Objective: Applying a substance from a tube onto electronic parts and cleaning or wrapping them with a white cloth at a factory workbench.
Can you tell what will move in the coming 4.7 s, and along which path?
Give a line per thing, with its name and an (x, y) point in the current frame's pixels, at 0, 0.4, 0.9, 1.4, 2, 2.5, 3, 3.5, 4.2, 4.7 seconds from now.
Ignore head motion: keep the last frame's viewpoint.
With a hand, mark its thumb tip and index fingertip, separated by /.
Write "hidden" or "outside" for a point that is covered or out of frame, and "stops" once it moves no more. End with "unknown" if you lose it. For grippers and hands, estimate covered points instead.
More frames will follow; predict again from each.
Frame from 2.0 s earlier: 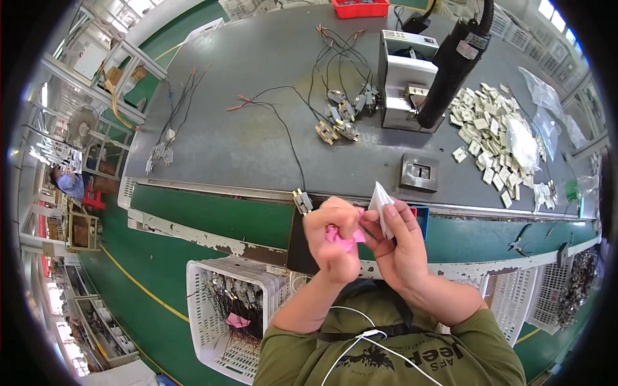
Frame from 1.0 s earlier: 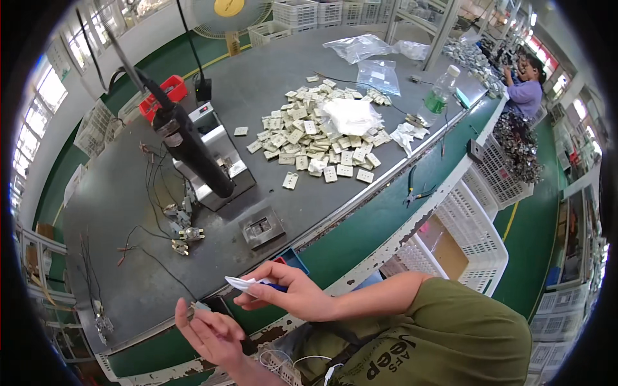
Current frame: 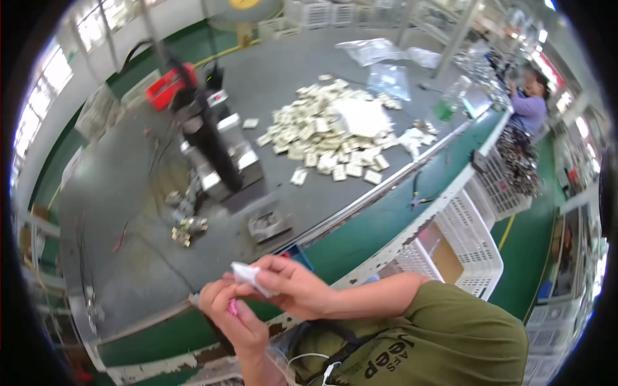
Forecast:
white cloth: (248, 276) (320, 185) (420, 69) (316, 205) (287, 267) (288, 258) (286, 258) (284, 257) (287, 258) (278, 259)
blue-handled screwdriver: hidden hidden hidden (343, 209) (314, 261) (307, 251) (304, 251) (297, 250) stops
pink cloth scrap: (233, 307) (286, 255) (365, 170) (419, 106) stops
gray electronic part with black wire: (195, 299) (195, 299) (195, 299) (207, 299) (192, 315) (211, 353) (220, 369) (231, 345) (251, 343) (239, 332)
left hand: (239, 297)/(234, 288) (273, 287)/(245, 256) (227, 304)/(229, 295) (208, 291)/(187, 285) (199, 309)/(191, 299) (188, 356)/(190, 323) (196, 368)/(192, 337) (207, 350)/(212, 320) (261, 354)/(225, 331) (250, 342)/(221, 324)
right hand: (263, 273)/(248, 272) (330, 195)/(323, 194) (424, 74)/(426, 76) (325, 209)/(324, 202) (304, 269)/(300, 263) (303, 257)/(302, 251) (300, 255)/(300, 250) (297, 254)/(297, 249) (296, 253)/(293, 248) (296, 255)/(290, 252)

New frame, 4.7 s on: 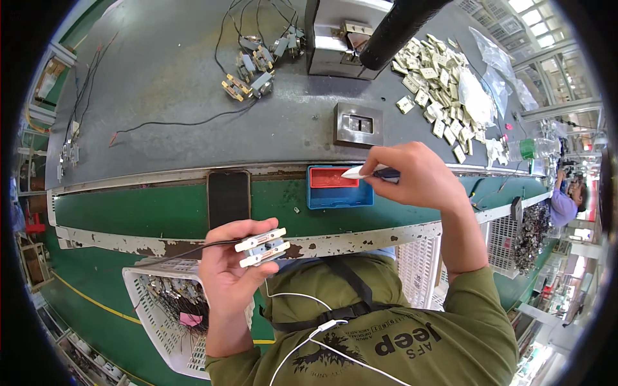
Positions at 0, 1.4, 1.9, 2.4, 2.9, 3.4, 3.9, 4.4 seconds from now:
white cloth: (353, 174) (338, 238) stops
blue-handled screwdriver: (385, 174) (379, 231) (377, 230) (379, 234) (378, 231) (380, 227) stops
gray electronic part with black wire: (263, 247) (306, 260) (304, 260) (305, 261) (305, 262) (305, 259) (305, 259) hidden
left hand: (278, 268)/(245, 227) (314, 285)/(291, 243) (312, 285)/(289, 244) unknown
right hand: (378, 179)/(374, 173) (358, 250)/(354, 243) (357, 248)/(351, 243) (356, 250)/(353, 243) (357, 250)/(351, 244) stops

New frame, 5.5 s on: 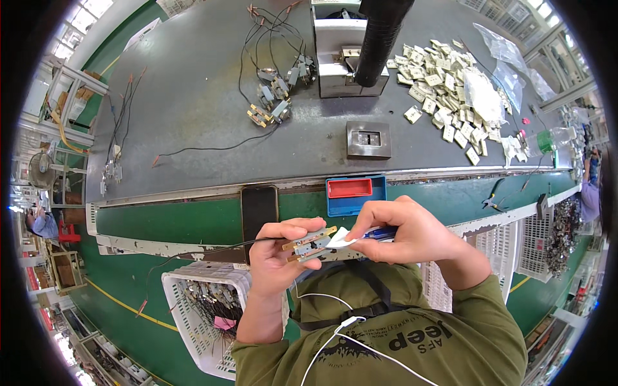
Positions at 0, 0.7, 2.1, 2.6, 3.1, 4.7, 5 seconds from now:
white cloth: (340, 239) (337, 243) (347, 233) (393, 200) (387, 180) (355, 196) (348, 200)
blue-handled screwdriver: (380, 234) (377, 234) (385, 225) (416, 197) hidden (388, 205) (381, 206)
gray electronic part with black wire: (310, 245) hidden (321, 237) (205, 240) (171, 296) hidden hidden
right hand: (359, 248)/(356, 242) (354, 250)/(352, 247) (365, 241)/(362, 238) (398, 206)/(401, 201) (394, 181)/(400, 179) (370, 210)/(368, 199) (368, 213)/(365, 192)

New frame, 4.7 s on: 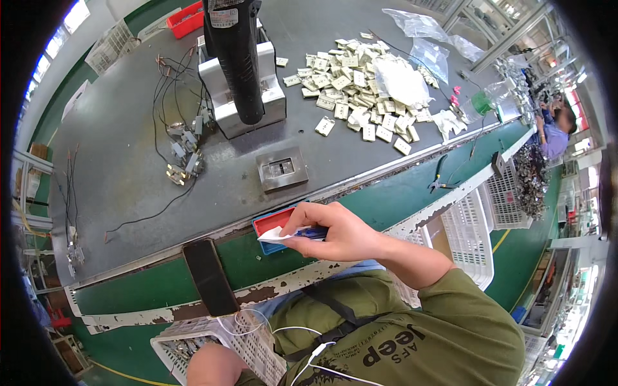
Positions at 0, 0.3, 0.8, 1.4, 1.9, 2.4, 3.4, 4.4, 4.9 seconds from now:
white cloth: (273, 235) (267, 242) (257, 240) (244, 245) (238, 262) (241, 247) (243, 241) (187, 243) (190, 238)
blue-handled screwdriver: (310, 234) (302, 238) (290, 241) (306, 232) (273, 231) (285, 223) (301, 197) (276, 240) (258, 255)
right hand: (292, 245)/(288, 234) (291, 248)/(282, 229) (280, 252)/(251, 202) (291, 249)/(274, 204) (251, 270)/(247, 228) (258, 241)/(258, 235) (283, 204)/(284, 213) (266, 248)/(243, 234) unknown

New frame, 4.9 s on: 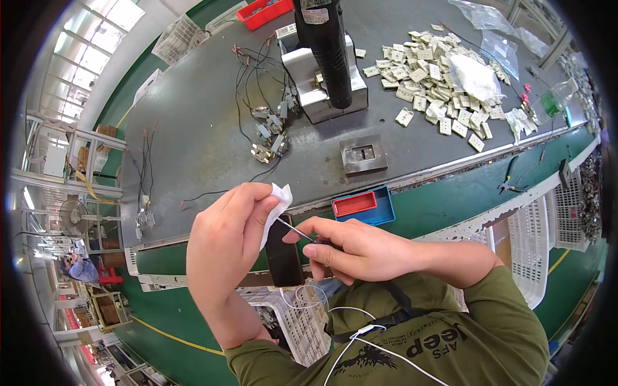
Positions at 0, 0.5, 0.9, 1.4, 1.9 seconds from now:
white cloth: (277, 206) (287, 218) (305, 198) (319, 206) (330, 218)
blue-handled screwdriver: (336, 228) (318, 239) (330, 227) (343, 232) (339, 226)
left hand: (272, 202)/(266, 197) (279, 207)/(273, 201) (301, 248)/(296, 216) (302, 215)/(297, 207) (316, 212)/(311, 208)

